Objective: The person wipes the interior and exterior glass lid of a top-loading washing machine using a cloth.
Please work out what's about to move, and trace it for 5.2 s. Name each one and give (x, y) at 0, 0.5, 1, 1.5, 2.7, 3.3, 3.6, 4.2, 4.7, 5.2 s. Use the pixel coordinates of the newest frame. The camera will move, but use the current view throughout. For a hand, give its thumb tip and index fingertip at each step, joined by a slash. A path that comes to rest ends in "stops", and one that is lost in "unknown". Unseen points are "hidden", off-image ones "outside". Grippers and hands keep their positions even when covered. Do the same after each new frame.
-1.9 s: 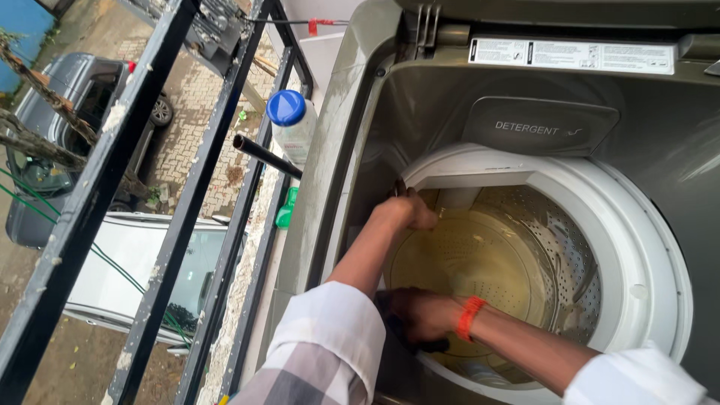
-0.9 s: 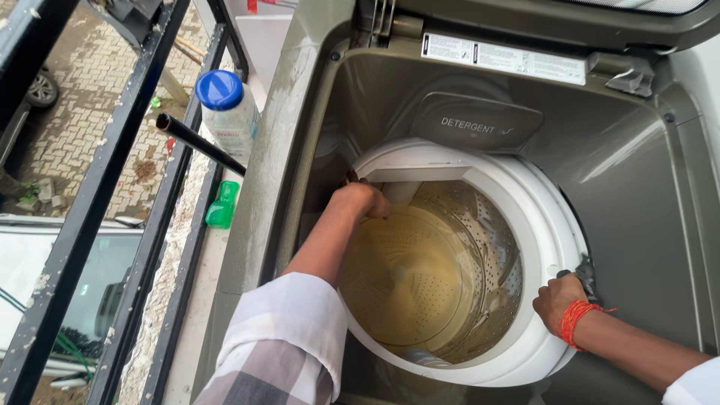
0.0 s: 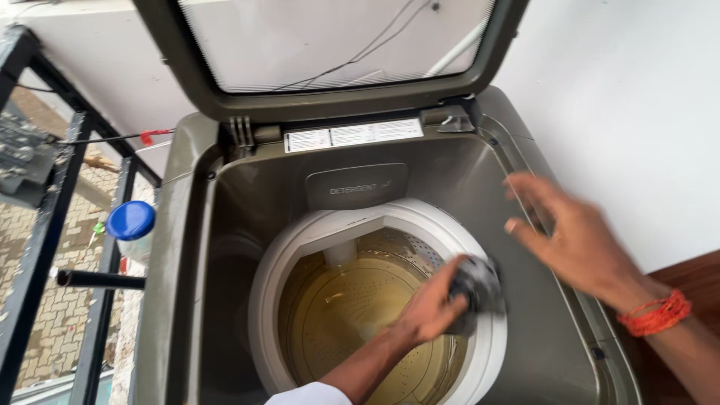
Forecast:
grey checked cloth: (477, 292) (484, 316) (468, 245) (418, 211) hidden (421, 218) (367, 224) (309, 231) (273, 254) (256, 326)
left hand: (466, 307)/(470, 267) (491, 358)/(505, 332) (478, 256)/(479, 229) (415, 214)/(409, 199) (376, 208)/(373, 200) (403, 218)/(415, 207) (352, 213)/(351, 207) (293, 247)/(297, 222) (273, 282)/(262, 250) (290, 343)/(274, 307)
right hand: (510, 239)/(513, 199) (497, 231)/(516, 186) (502, 231)/(523, 188) (483, 246)/(488, 193) (442, 249)/(444, 212) (440, 256)/(447, 213) (438, 264)/(447, 217) (431, 278)/(446, 221) stops

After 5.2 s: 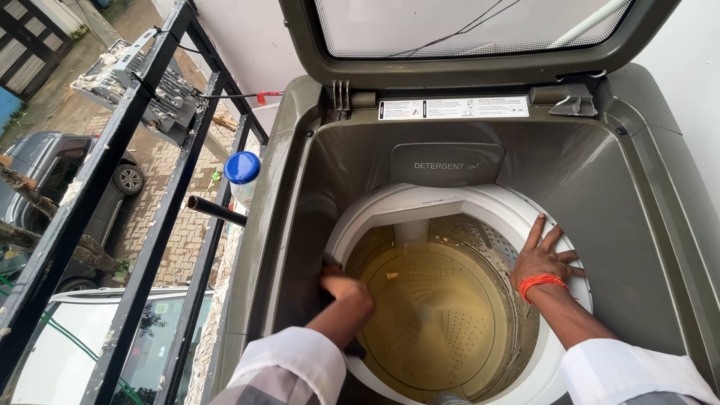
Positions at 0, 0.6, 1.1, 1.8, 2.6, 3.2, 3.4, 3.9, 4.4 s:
grey checked cloth: (331, 281) (451, 330) (429, 337) outside (385, 377) outside (550, 372) (549, 288) (526, 401)
left hand: (358, 304)/(348, 269) (457, 317)/(428, 287) (382, 282)/(382, 256) (366, 270)/(367, 265) (370, 255)/(370, 239) (365, 248)/(368, 234) (369, 250)/(371, 240) stops
right hand: (514, 276)/(547, 216) (456, 262)/(473, 249) (401, 318)/(403, 294) outside (380, 381)/(374, 381) outside (577, 391)/(553, 366) (566, 309)/(561, 308) outside

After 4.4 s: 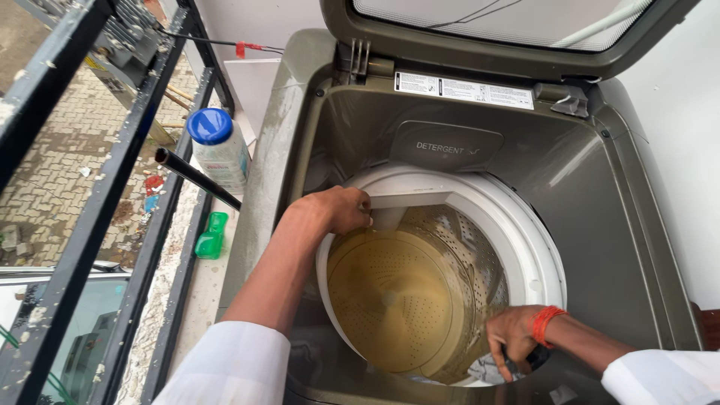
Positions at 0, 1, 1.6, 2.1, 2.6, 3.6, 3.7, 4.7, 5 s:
grey checked cloth: (501, 364) (416, 215) (321, 258) (320, 260) (319, 262) (459, 292) (457, 278) (378, 170) (394, 172)
left hand: (368, 224)/(365, 214) (374, 224)/(367, 200) (366, 210)/(363, 177) (366, 209)/(364, 178) (368, 209)/(365, 176) (497, 267)/(469, 228) (486, 256)/(460, 229) (382, 164)/(372, 165) (396, 172)/(384, 161)
right hand: (530, 371)/(504, 379) (414, 204)/(416, 198) (322, 258)/(318, 250) (333, 236)/(329, 228) (327, 273)/(319, 262) (487, 258)/(473, 236) (542, 258)/(504, 224) (607, 275)/(613, 253) (610, 275)/(616, 256)

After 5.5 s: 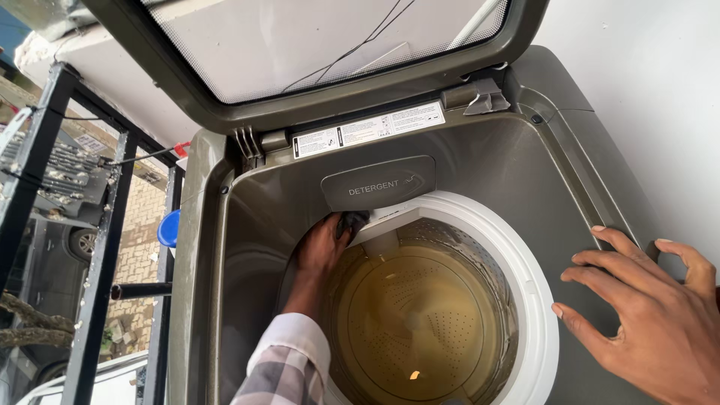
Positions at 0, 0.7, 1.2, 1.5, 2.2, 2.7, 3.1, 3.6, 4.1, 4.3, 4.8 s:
grey checked cloth: (352, 223) (326, 236) (353, 222) (402, 241) (537, 292) (541, 334) (545, 370) (523, 257) (465, 307) (411, 309) (306, 366)
left hand: (349, 231)/(341, 210) (330, 249)/(310, 227) (349, 226)/(343, 221) (375, 206)/(371, 203) (526, 294)/(549, 287) outside/(544, 404) (516, 400)/(547, 391) (520, 260)/(528, 246) (457, 275)/(450, 264) (405, 282)/(426, 287) (331, 284)/(333, 260)
right hand: (567, 310)/(575, 281) (580, 301)/(586, 279) (574, 315)/(577, 290) (570, 314)/(577, 289) (566, 311)/(575, 286) (565, 305)/(573, 283) (563, 309)/(572, 286) (564, 309)/(573, 286) (489, 339)/(495, 277) (397, 349)/(390, 264) (306, 381)/(296, 343)

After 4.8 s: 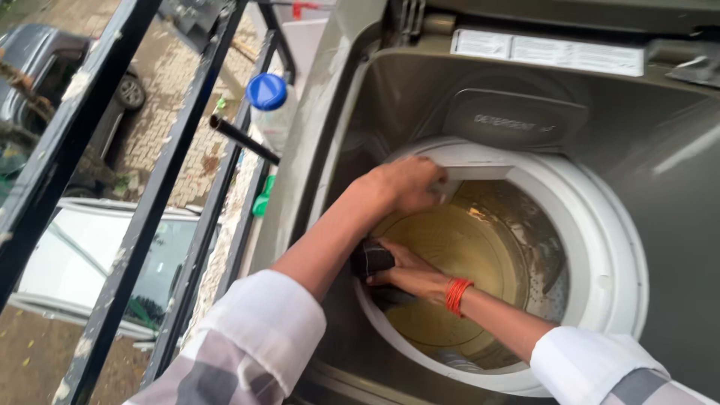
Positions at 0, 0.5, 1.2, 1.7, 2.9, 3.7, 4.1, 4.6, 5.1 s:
grey checked cloth: (375, 270) (390, 329) (405, 344) (480, 382) (604, 323) outside outside outside outside
left hand: (438, 201)/(442, 180) (430, 185)/(433, 165) (420, 197)/(421, 175) (417, 199)/(417, 183) (421, 202)/(421, 181) (406, 220)/(423, 181) (365, 170)/(377, 122) (350, 166)/(316, 91) (337, 160)/(316, 96)
right hand: (375, 282)/(367, 247) (405, 354)/(380, 343) (417, 367)/(395, 350) outside/(477, 399) (585, 308)/(586, 310) outside outside outside outside

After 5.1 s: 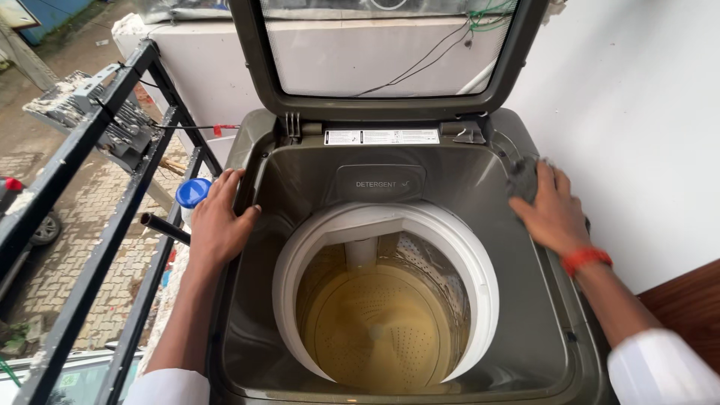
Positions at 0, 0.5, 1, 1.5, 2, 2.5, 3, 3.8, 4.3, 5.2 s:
grey checked cloth: (523, 180) (589, 312) outside outside outside outside (216, 277) (261, 152) (266, 137) (250, 167)
washing machine glass lid: (385, 51) (385, 51) (385, 51) (385, 51) (385, 51) (385, 51) (385, 51) (385, 51) outside outside
left hand: (256, 208)/(238, 167) (238, 214)/(230, 188) (208, 311)/(206, 279) (205, 339)/(204, 302) outside outside/(154, 388) (223, 285)/(186, 250) (262, 163)/(245, 140) (262, 143)/(247, 120) (247, 173)/(236, 160)
right hand: (511, 202)/(544, 160) (573, 340)/(616, 296) outside outside outside outside/(219, 377) (479, 365)/(506, 325) (490, 177)/(509, 123) outside outside

